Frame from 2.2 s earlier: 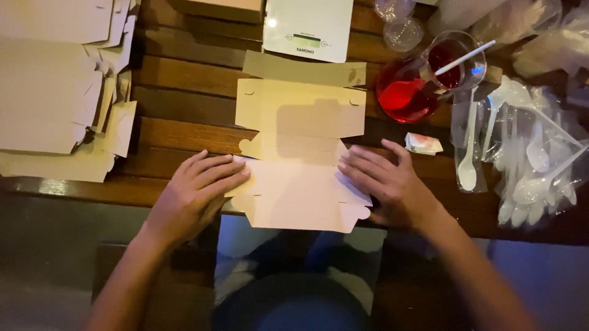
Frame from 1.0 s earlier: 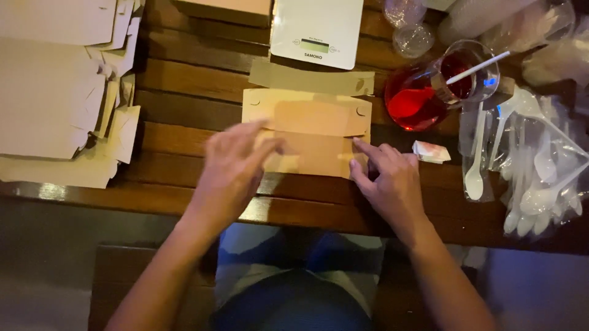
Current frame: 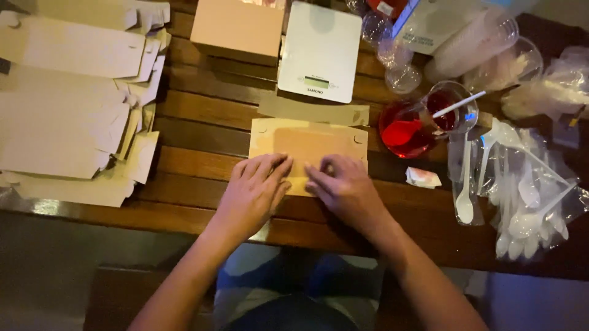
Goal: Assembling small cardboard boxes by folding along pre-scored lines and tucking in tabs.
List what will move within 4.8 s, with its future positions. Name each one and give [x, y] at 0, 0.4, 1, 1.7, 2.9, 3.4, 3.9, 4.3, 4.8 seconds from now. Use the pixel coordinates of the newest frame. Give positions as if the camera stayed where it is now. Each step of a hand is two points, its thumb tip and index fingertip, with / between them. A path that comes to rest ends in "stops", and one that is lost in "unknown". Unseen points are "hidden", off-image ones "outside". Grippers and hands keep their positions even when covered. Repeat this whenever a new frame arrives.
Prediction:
left hand: [287, 186]/[292, 163] [290, 188]/[294, 158] [302, 199]/[308, 167] [306, 211]/[292, 161] [311, 222]/[293, 162] [310, 221]/[289, 161] [309, 231]/[285, 150] [309, 224]/[295, 159] [289, 188]/[292, 145]
right hand: [310, 183]/[308, 171] [312, 186]/[308, 171] [332, 188]/[329, 170] [319, 197]/[323, 164] [310, 238]/[309, 183] [297, 221]/[300, 168] [294, 207]/[293, 154] [319, 220]/[337, 163] [324, 194]/[326, 157]

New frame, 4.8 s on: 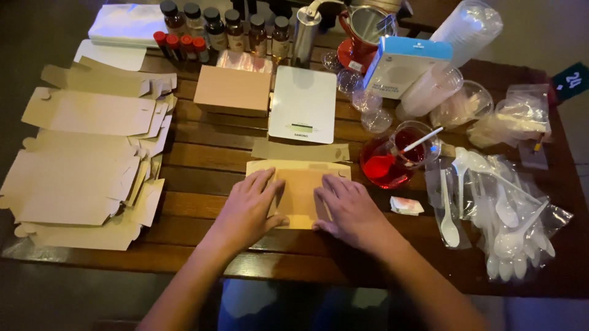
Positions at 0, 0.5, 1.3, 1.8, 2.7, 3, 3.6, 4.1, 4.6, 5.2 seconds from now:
flat cardboard box blank: [300, 184] [298, 186] [305, 190] [303, 208] [301, 214] [301, 209] [300, 199] stops
left hand: [283, 223]/[284, 183] [284, 220]/[283, 168] [286, 220]/[274, 154] [287, 264]/[289, 250] [269, 293]/[281, 270] [273, 290]/[281, 264] [276, 254]/[273, 235] [264, 263]/[279, 242] [266, 253]/[265, 227] [259, 251]/[250, 208]
right hand: [316, 226]/[315, 192] [317, 225]/[307, 177] [323, 190]/[315, 171] [327, 262]/[322, 251] [316, 293]/[316, 268] [316, 295]/[315, 265] [325, 259]/[322, 236] [322, 254]/[320, 247] [276, 255]/[271, 248] [274, 248]/[269, 244]

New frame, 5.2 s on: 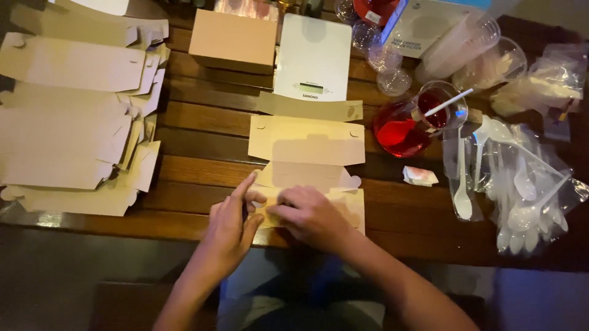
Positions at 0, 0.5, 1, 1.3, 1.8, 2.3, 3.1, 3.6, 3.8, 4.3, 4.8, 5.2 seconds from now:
left hand: [263, 219]/[254, 174] [259, 219]/[254, 174] [259, 220]/[256, 179] [259, 221]/[258, 179] [257, 222]/[267, 186] [343, 259]/[343, 217] [289, 256]/[276, 208] [280, 259]/[273, 207] [280, 260]/[274, 207] [275, 257]/[266, 206] [278, 250]/[250, 205] [276, 255]/[274, 207]
right hand: [278, 216]/[273, 212] [318, 224]/[318, 215] [294, 219]/[294, 213] [301, 219]/[302, 210] [327, 220]/[324, 213] [343, 220]/[335, 208] [325, 225]/[323, 214] [324, 225]/[322, 209] [341, 228]/[340, 212] [304, 220]/[300, 208] [276, 217]/[274, 202] [327, 227]/[327, 210]

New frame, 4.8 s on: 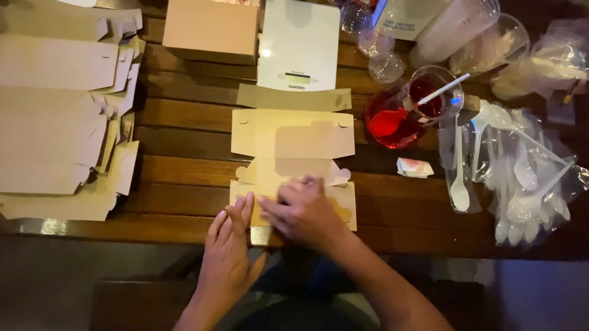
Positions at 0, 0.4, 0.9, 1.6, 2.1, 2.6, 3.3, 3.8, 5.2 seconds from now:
flat cardboard box blank: [293, 158] [293, 158] [293, 157] [292, 158] [292, 159] [292, 159] [292, 162] [293, 173] [299, 196]
left hand: [268, 249]/[232, 206] [267, 253]/[261, 206] [266, 256]/[258, 206] [304, 262]/[292, 207] [301, 255]/[292, 209] [286, 235]/[290, 207] [271, 225]/[278, 202] [276, 262]/[282, 243] [195, 154]/[200, 149]
right hand: [264, 215]/[262, 200] [318, 224]/[318, 206] [280, 217]/[276, 205] [323, 219]/[324, 206] [324, 221]/[325, 205] [325, 222]/[327, 203] [325, 221]/[328, 205] [317, 259]/[323, 248] [362, 253]/[370, 242]

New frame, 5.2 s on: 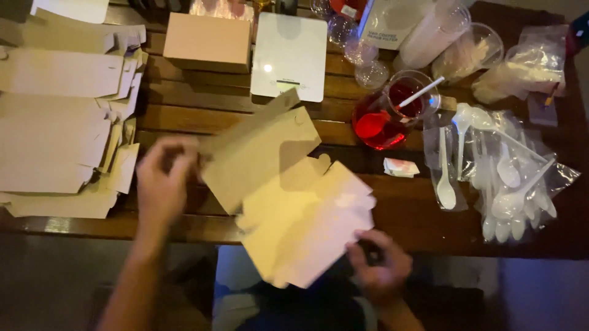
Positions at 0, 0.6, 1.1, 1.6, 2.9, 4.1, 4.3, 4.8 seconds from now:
flat cardboard box blank: [290, 191] [287, 188] [279, 188] [278, 188] [269, 195] stops
left hand: [193, 152]/[197, 148] [205, 237]/[196, 223] [251, 222]/[237, 181] [278, 214]/[258, 165] [208, 166]/[204, 133] [203, 166]/[172, 133] [203, 166]/[173, 134] [204, 163]/[201, 152]
right hand: [352, 246]/[359, 236] [371, 173]/[371, 165] [323, 202]/[337, 163] [303, 215]/[312, 170] [223, 161]/[213, 130] [215, 160]/[214, 157] [221, 163]/[218, 160] [223, 161]/[221, 158]

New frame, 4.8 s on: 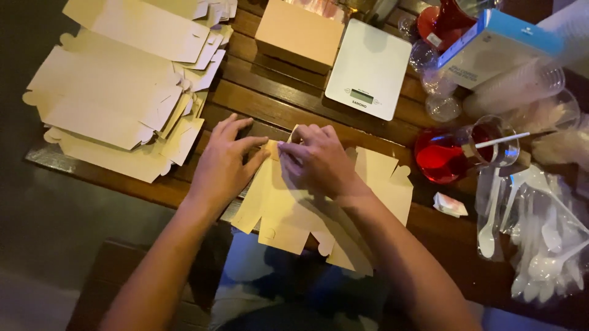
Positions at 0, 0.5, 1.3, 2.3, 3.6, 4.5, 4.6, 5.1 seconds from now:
left hand: [265, 153]/[266, 142] [267, 154]/[269, 143] [262, 154]/[248, 110] [265, 155]/[248, 112] [275, 163]/[283, 132] [291, 170]/[291, 161] [292, 170]/[290, 162] [288, 171]/[288, 166]
right hand: [284, 156]/[283, 152] [276, 154]/[274, 153] [270, 150]/[272, 149] [276, 151]/[272, 147] [317, 168]/[321, 145] [300, 162]/[304, 161] [298, 160]/[300, 159] [294, 157]/[294, 156]

